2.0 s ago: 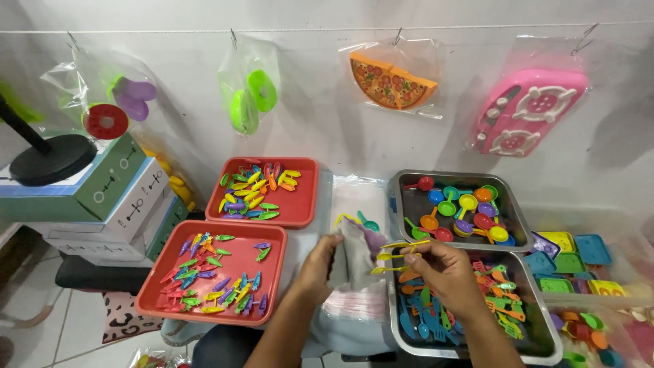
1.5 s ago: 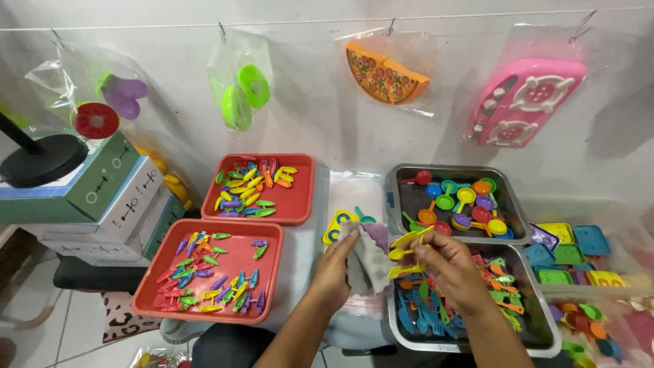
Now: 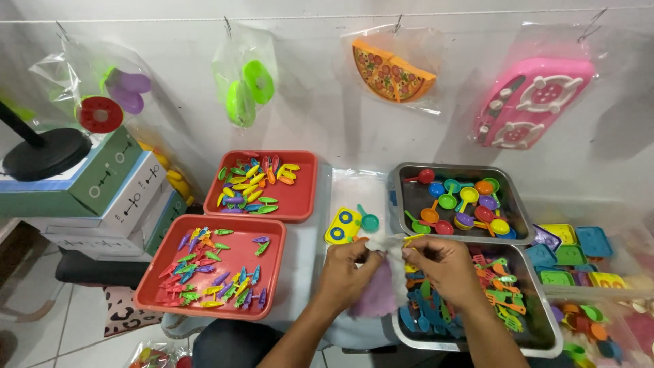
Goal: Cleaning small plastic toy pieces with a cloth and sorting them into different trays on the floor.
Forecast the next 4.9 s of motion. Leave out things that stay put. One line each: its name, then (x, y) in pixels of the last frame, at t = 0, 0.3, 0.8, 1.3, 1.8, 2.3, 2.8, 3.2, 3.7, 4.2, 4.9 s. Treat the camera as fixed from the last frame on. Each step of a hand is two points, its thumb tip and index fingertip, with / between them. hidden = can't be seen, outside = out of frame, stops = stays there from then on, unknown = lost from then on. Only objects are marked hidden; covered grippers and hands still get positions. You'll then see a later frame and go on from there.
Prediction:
purple and grey cloth: (377, 278) (375, 266) (362, 254) (364, 258) (379, 263) (377, 278) (311, 224) (333, 260) (367, 268) (363, 266) (385, 288)
yellow toy utensil set: (411, 250) (398, 246) (415, 261) (397, 249) (406, 245) (401, 251) (403, 228) (353, 252) stops
left hand: (378, 258)/(374, 263) (370, 251)/(380, 250) (341, 232)/(355, 234) (374, 247)/(378, 238) (355, 251)/(372, 248) (386, 263)/(374, 263) (302, 207)/(303, 202) (349, 245)/(336, 235) (359, 260)/(366, 251) (373, 266)/(359, 260) (375, 268)/(364, 257)
right hand: (407, 256)/(402, 250) (407, 253)/(401, 240) (422, 250)/(414, 228) (401, 267)/(405, 229) (405, 254)/(401, 247) (402, 263)/(395, 256) (412, 238)/(408, 235) (368, 247)/(384, 206) (390, 251)/(389, 240) (387, 278)/(385, 243) (406, 273)/(393, 253)

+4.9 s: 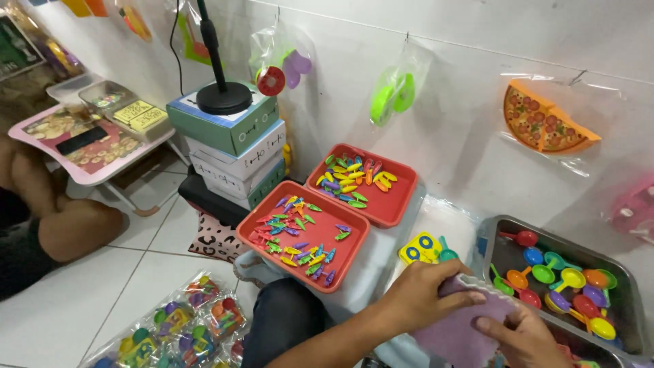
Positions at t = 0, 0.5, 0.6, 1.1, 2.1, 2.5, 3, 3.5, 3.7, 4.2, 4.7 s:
purple and grey cloth: (462, 327) (505, 295) (503, 295) (497, 294) (480, 298) (475, 320) (478, 313) (471, 304) (478, 313) (475, 300) (480, 313)
left hand: (474, 299)/(462, 285) (352, 179)/(352, 174) (354, 178)/(349, 173) (347, 169)/(348, 171) (469, 287)/(472, 277) (462, 286)/(471, 283) (461, 282)/(476, 284) (449, 275)/(474, 277) (456, 280)/(457, 295) (457, 279)/(474, 274) (459, 274)/(464, 289)
right hand: (483, 325)/(474, 299) (522, 298)/(525, 284) (521, 301)/(521, 291) (517, 299)/(511, 284) (501, 309)/(491, 286) (487, 302)/(486, 292) (481, 300)/(484, 292) (478, 302)/(479, 287) (490, 298)/(488, 293) (484, 309)/(489, 285) (486, 300)/(489, 283)

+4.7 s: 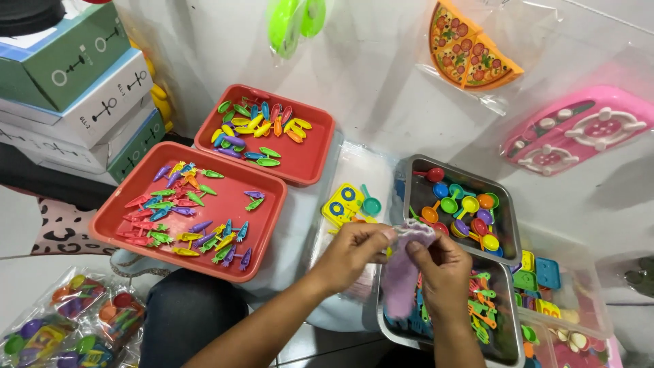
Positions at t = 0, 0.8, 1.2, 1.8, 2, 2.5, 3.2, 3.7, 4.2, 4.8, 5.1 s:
purple and grey cloth: (405, 266) (402, 254) (413, 244) (403, 251) (414, 252) (411, 257) (408, 258) (410, 252) (406, 255) (442, 243) (453, 235)
yellow toy banana piece: (388, 248) (384, 235) (386, 212) (402, 222) (409, 222) (410, 230) (410, 235) (398, 223) (388, 238) (359, 205) (344, 221)
left hand: (388, 236)/(394, 251) (388, 248)/(401, 228) (381, 224)/(383, 204) (397, 239)/(395, 210) (396, 245)/(400, 214) (387, 252)/(407, 215) (380, 252)/(408, 214) (398, 249)/(399, 219) (399, 252)/(407, 212) (365, 222)/(363, 189) (364, 219)/(363, 189)
right hand: (409, 252)/(412, 235) (410, 253)/(412, 233) (437, 232)/(427, 217) (417, 240)/(413, 232) (424, 241)/(422, 230) (408, 249)/(426, 234) (407, 255)/(421, 232) (422, 243)/(418, 229) (412, 244)/(408, 229) (513, 241)/(455, 215) (474, 232)/(467, 221)

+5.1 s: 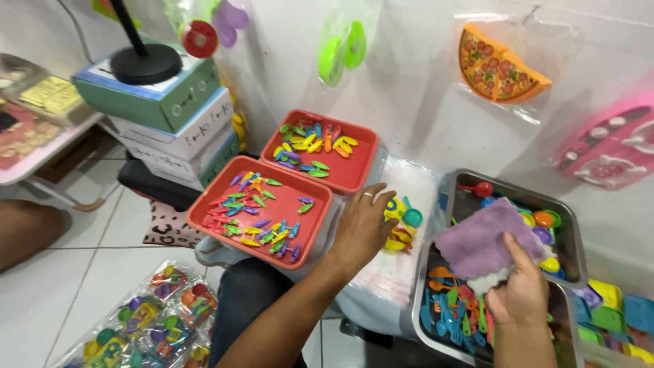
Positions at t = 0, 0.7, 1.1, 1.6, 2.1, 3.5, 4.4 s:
purple and grey cloth: (488, 242) (487, 246) (484, 246) (490, 247) (464, 246) (462, 259) (439, 256)
small green toy vegetable piece: hidden hidden hidden (442, 227) (423, 226) (437, 241) (432, 244)
left hand: (394, 222)/(392, 194) (262, 195)/(268, 186) (264, 194)/(262, 187) (430, 230)/(432, 220) (432, 238)/(426, 223) (429, 251)/(430, 231) (426, 251)/(427, 209)
right hand: (510, 239)/(504, 228) (510, 233)/(504, 222) (490, 261)/(497, 230) (501, 243)/(502, 225) (436, 255)/(445, 237) (474, 253)/(474, 241) (448, 264)/(450, 247)

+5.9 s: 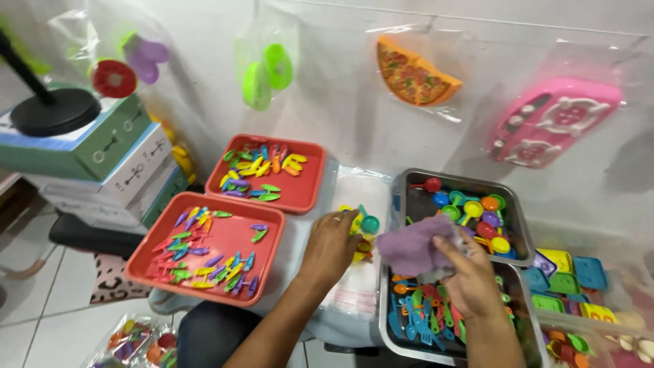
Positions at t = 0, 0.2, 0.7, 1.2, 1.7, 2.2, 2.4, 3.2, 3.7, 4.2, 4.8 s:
purple and grey cloth: (417, 248) (405, 245) (410, 235) (397, 185) stops
clear plastic bag: hidden hidden hidden hidden hidden hidden (357, 281) (360, 268) (358, 261) (308, 249) (347, 214)
left hand: (360, 237)/(355, 210) (397, 262)/(381, 206) (365, 246)/(359, 223) (336, 264)/(337, 221) (334, 260)/(335, 219) (332, 252)/(340, 231) (326, 254)/(345, 237) (334, 253)/(347, 240) (338, 246)/(343, 241) (272, 248)/(279, 246) (256, 206)/(308, 184)
right hand: (441, 244)/(438, 225) (428, 245)/(423, 227) (423, 233)/(425, 217) (363, 253)/(365, 229) (373, 284)/(371, 240) (365, 281)/(365, 267) (362, 279)/(366, 273) (367, 258)/(364, 249) (363, 247)/(361, 233) (364, 230)/(361, 213) (361, 266)/(357, 249)

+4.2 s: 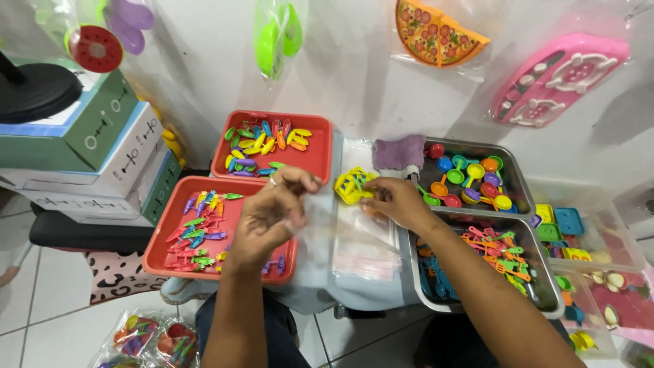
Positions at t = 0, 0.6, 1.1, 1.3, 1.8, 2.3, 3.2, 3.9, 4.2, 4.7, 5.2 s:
clear plastic bag: (332, 225) (353, 188) (381, 231) (377, 255) (326, 228) (322, 227) (368, 236) (390, 258) (392, 268) (394, 261) (396, 263)
yellow toy stove with blue burners: (354, 185) (354, 185) (354, 185) (354, 185) (354, 185) (345, 185) (455, 174) (419, 204) (414, 212) (412, 214) (412, 222)
left hand: (303, 226)/(307, 224) (274, 183)/(318, 158) (382, 222)/(388, 220) (393, 233)/(399, 228) (336, 207)/(342, 202) (329, 206)/(336, 202) (374, 224)/(382, 225) (406, 250)/(410, 247) (406, 252)/(411, 247) (400, 246)/(407, 242) (401, 248)/(408, 242)
right hand: (369, 204)/(365, 187) (377, 239)/(371, 222) (399, 240)/(415, 200) (400, 236)/(405, 209) (393, 214)/(398, 182) (351, 203)/(329, 159) (463, 177)/(455, 151) (429, 218)/(435, 180) (426, 223)/(428, 185) (423, 216)/(423, 189) (425, 221)/(422, 201)

